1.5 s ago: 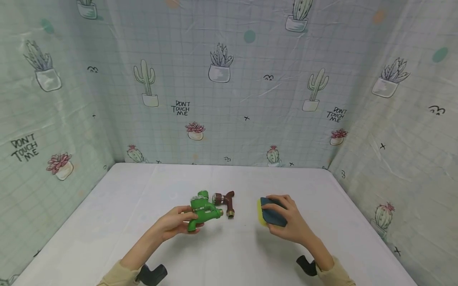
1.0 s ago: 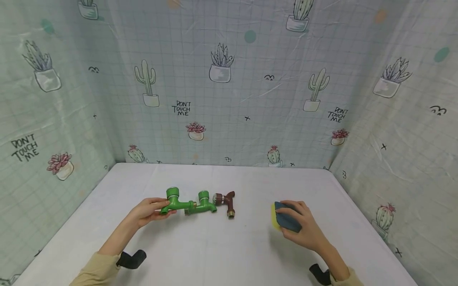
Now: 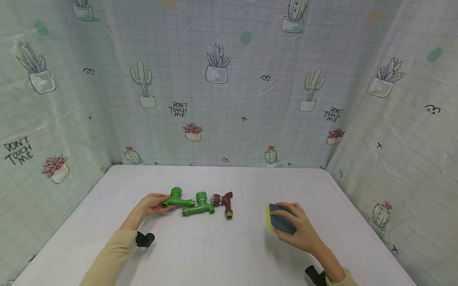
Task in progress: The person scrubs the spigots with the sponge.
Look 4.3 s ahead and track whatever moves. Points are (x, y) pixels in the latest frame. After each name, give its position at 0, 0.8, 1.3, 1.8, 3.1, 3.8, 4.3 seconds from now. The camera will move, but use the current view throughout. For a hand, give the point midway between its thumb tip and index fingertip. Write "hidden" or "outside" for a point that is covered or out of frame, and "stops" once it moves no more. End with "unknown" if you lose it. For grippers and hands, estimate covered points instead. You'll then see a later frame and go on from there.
green spigot: (202, 207) (202, 207) (202, 207) (202, 207) (206, 203) (220, 203) (232, 206)
blue and yellow sponge: (280, 219) (277, 219) (273, 220) (269, 219) (267, 222) (259, 214) (252, 210)
left hand: (169, 198) (162, 199) (171, 188) (200, 194) (204, 202) (218, 195) (228, 203)
right hand: (272, 223) (270, 223) (266, 223) (261, 224) (257, 226) (249, 220) (243, 214)

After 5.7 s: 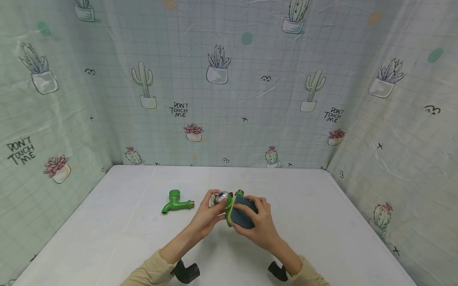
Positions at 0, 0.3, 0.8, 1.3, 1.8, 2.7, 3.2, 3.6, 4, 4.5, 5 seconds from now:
green spigot: (229, 207) (230, 209) (230, 209) (228, 211) (228, 213) (229, 214) (229, 218) (229, 215) (227, 207) (228, 213) (227, 214)
blue and yellow sponge: (243, 212) (245, 207) (255, 200) (245, 208) (242, 219) (252, 208) (249, 207) (245, 217) (240, 220) (243, 219) (245, 219)
right hand: (232, 215) (235, 210) (244, 205) (234, 215) (233, 219) (244, 209) (241, 207) (238, 212) (233, 217) (236, 216) (239, 216)

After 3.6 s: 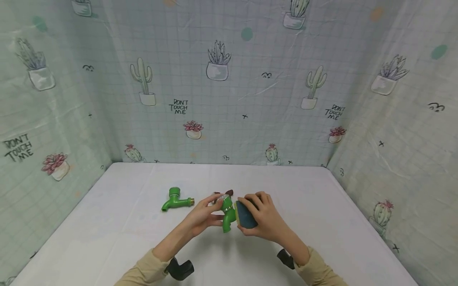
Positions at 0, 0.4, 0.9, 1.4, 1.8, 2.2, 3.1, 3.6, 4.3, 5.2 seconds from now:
blue and yellow sponge: (245, 215) (241, 218) (244, 217) (245, 217) (262, 201) (264, 202) (246, 224) (243, 226) (256, 206) (251, 205)
right hand: (239, 210) (233, 215) (237, 214) (240, 214) (255, 200) (255, 200) (236, 223) (234, 228) (247, 207) (243, 204)

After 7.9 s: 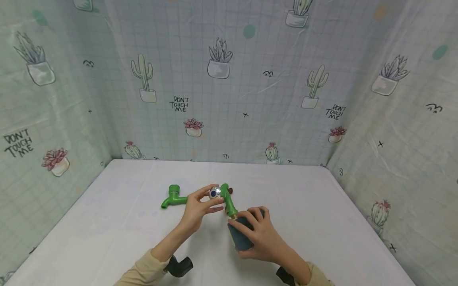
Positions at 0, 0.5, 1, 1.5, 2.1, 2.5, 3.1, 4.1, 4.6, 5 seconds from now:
green spigot: (226, 196) (227, 197) (228, 197) (230, 213) (225, 205) (225, 204) (232, 217) (224, 207) (230, 212) (228, 213)
blue and yellow sponge: (242, 232) (245, 230) (247, 232) (248, 214) (257, 205) (249, 215) (252, 198) (253, 221) (255, 217) (250, 216)
left hand: (219, 193) (215, 192) (213, 191) (223, 199) (222, 198) (225, 200) (231, 214) (219, 203) (227, 209) (228, 216)
right hand: (232, 235) (235, 230) (238, 233) (238, 214) (247, 206) (236, 219) (242, 197) (241, 228) (246, 220) (241, 216)

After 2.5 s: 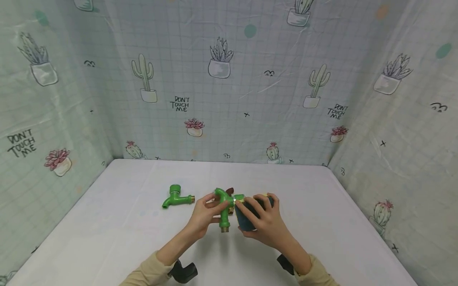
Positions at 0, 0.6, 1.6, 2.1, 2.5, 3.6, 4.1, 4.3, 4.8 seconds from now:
green spigot: (225, 204) (232, 217) (224, 207) (231, 212) (228, 213) (226, 216) (223, 215) (221, 212) (222, 208)
blue and yellow sponge: (250, 214) (252, 198) (253, 221) (255, 217) (251, 216) (249, 215) (246, 215) (245, 213) (242, 210)
left hand: (225, 200) (232, 214) (220, 203) (228, 209) (229, 216) (228, 210) (225, 210) (222, 207) (223, 205)
right hand: (237, 219) (243, 197) (242, 228) (246, 220) (242, 216) (237, 214) (235, 213) (234, 211) (233, 210)

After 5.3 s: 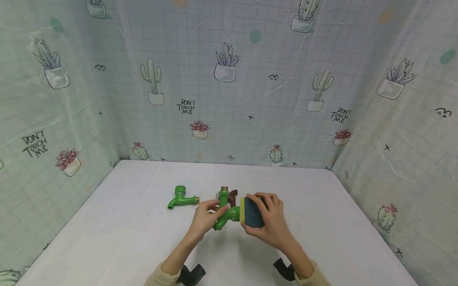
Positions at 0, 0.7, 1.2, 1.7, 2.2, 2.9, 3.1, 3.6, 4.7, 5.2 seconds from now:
green spigot: (226, 213) (222, 206) (226, 211) (229, 215) (230, 216) (229, 214) (227, 212) (227, 213) (193, 214) (190, 215)
blue and yellow sponge: (253, 212) (252, 216) (253, 210) (245, 207) (251, 207) (250, 204) (255, 202) (251, 206) (269, 208) (268, 208)
left hand: (225, 205) (218, 202) (224, 208) (229, 208) (229, 207) (227, 206) (225, 205) (225, 206) (180, 206) (177, 213)
right hand: (241, 212) (241, 218) (244, 209) (236, 205) (242, 205) (242, 203) (244, 201) (241, 205) (260, 206) (259, 206)

